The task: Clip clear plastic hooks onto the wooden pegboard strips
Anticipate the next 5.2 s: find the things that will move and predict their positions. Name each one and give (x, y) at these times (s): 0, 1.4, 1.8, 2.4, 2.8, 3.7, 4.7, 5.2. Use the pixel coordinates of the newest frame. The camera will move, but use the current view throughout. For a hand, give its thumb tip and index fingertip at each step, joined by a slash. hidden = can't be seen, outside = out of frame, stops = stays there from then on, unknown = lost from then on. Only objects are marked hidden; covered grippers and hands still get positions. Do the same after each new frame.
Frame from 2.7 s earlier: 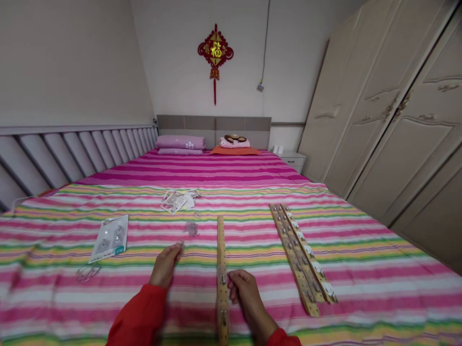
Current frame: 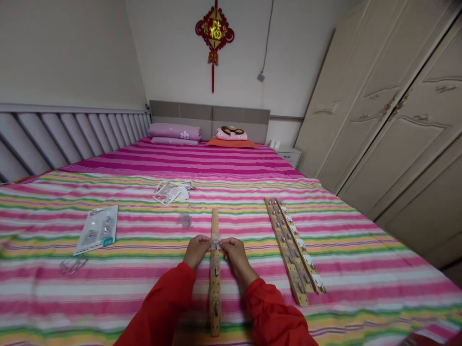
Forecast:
clear plastic hook: (215, 245) (215, 242) (215, 244) (220, 253) (214, 247) stops
left hand: (214, 241)/(211, 242) (215, 236)/(213, 240) (215, 239)/(212, 242) (220, 251)/(216, 252) (213, 241)/(210, 246) (214, 242)/(212, 244) (213, 245)/(210, 246) (213, 246)/(209, 245)

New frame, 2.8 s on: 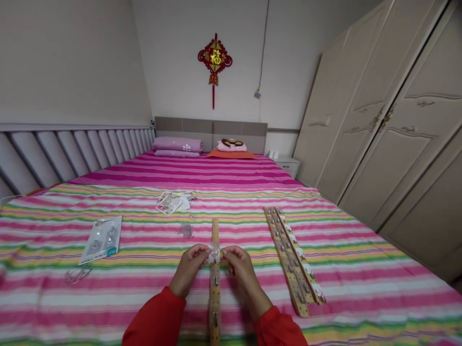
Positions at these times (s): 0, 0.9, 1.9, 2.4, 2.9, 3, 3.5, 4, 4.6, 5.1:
clear plastic hook: (187, 232) (187, 232) (187, 232) (187, 232) (187, 232) (187, 232) (187, 232) (187, 232) (181, 236) (178, 239)
left hand: (213, 249)/(211, 254) (215, 251)/(212, 253) (213, 254)/(211, 255) (214, 255)/(210, 255) (214, 255)/(213, 250) (214, 255)/(214, 250) (199, 242)/(196, 244) (185, 236)/(182, 241) (178, 244)/(175, 244) (175, 248)/(173, 243)
right hand: (223, 247)/(224, 254) (220, 251)/(222, 255) (220, 253)/(223, 257) (220, 255)/(221, 255) (219, 255)/(217, 248) (219, 255)/(216, 247) (222, 252)/(223, 247) stops

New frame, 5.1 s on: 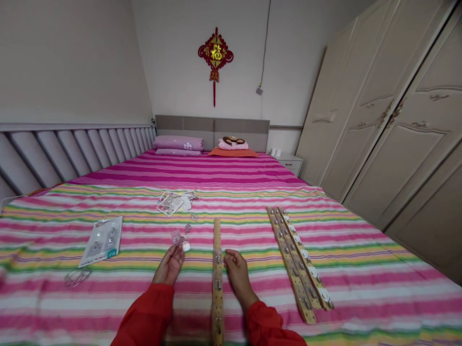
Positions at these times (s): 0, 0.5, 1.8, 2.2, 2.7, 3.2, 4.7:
clear plastic hook: (178, 240) (178, 243) (177, 250) (176, 242) (199, 236) (219, 257) (219, 241)
clear plastic hook: (186, 246) (186, 246) (189, 233) stops
left hand: (176, 249)/(174, 245) (174, 251)/(174, 247) (174, 252)/(173, 249) (175, 251)/(173, 249) (192, 247)/(188, 244) (191, 265)/(185, 255) (218, 237)/(216, 236)
right hand: (226, 255)/(225, 253) (221, 246)/(221, 247) (192, 233)/(190, 237) (195, 238)/(193, 238) (216, 248)/(217, 253) (238, 247)/(231, 258) (226, 240)/(229, 244)

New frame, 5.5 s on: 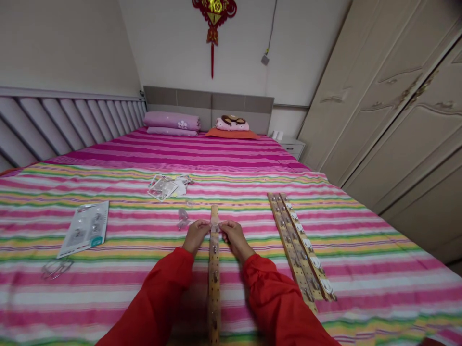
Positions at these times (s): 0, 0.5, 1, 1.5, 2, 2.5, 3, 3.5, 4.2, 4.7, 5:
clear plastic hook: (183, 218) (183, 218) (183, 218) (183, 218) (183, 218) (179, 229) (180, 233) (185, 230) (182, 239) (184, 234) (176, 241)
left hand: (214, 225)/(211, 226) (213, 225)/(210, 227) (213, 227)/(209, 227) (208, 228)/(204, 231) (181, 228)/(183, 225) (173, 228)/(172, 230) (172, 231)/(170, 230) (173, 230)/(171, 228) (171, 236)/(169, 234) (169, 245)/(163, 245) (162, 239)/(159, 239)
right hand: (220, 225)/(221, 227) (220, 225)/(221, 228) (219, 226)/(221, 228) (224, 224)/(224, 229) (225, 225)/(226, 229) (226, 225)/(226, 229) (217, 225)/(218, 228) (194, 227)/(192, 225) (190, 228)/(192, 229) (196, 224)/(196, 223) (188, 231)/(182, 229)

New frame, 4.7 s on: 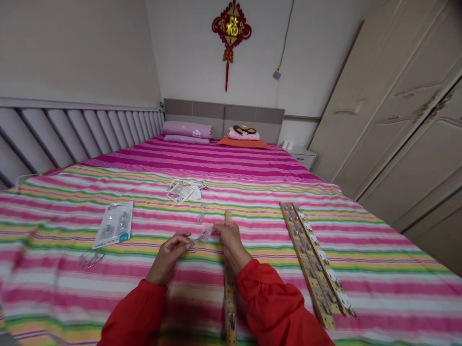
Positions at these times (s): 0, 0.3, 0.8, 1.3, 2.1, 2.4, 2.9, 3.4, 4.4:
clear plastic hook: (204, 235) (197, 240) (193, 243) (196, 239) (212, 230) (219, 227) (230, 222) stops
left hand: (191, 243)/(186, 243) (185, 238)/(182, 238) (186, 238)/(182, 239) (185, 238)/(181, 238) (202, 235)/(202, 230) (212, 231)/(211, 227) (223, 220)/(222, 219) (230, 216)/(228, 217) (227, 218)/(224, 220)
right hand: (214, 226)/(214, 225) (206, 232)/(202, 230) (196, 244)/(194, 242) (200, 233)/(198, 235) (215, 232)/(215, 232) (225, 229)/(223, 228) (235, 220)/(234, 222) (233, 214)/(234, 215) (231, 218)/(229, 217)

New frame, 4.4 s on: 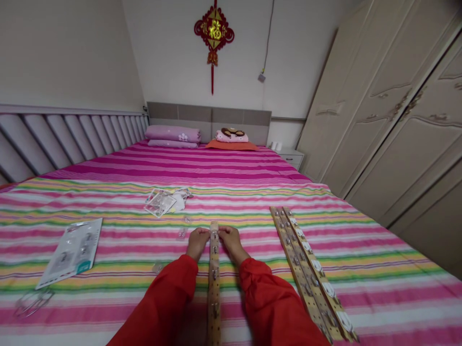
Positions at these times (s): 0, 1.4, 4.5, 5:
left hand: (212, 232)/(210, 234) (213, 228)/(211, 230) (204, 284)/(199, 278) (203, 283)/(199, 278)

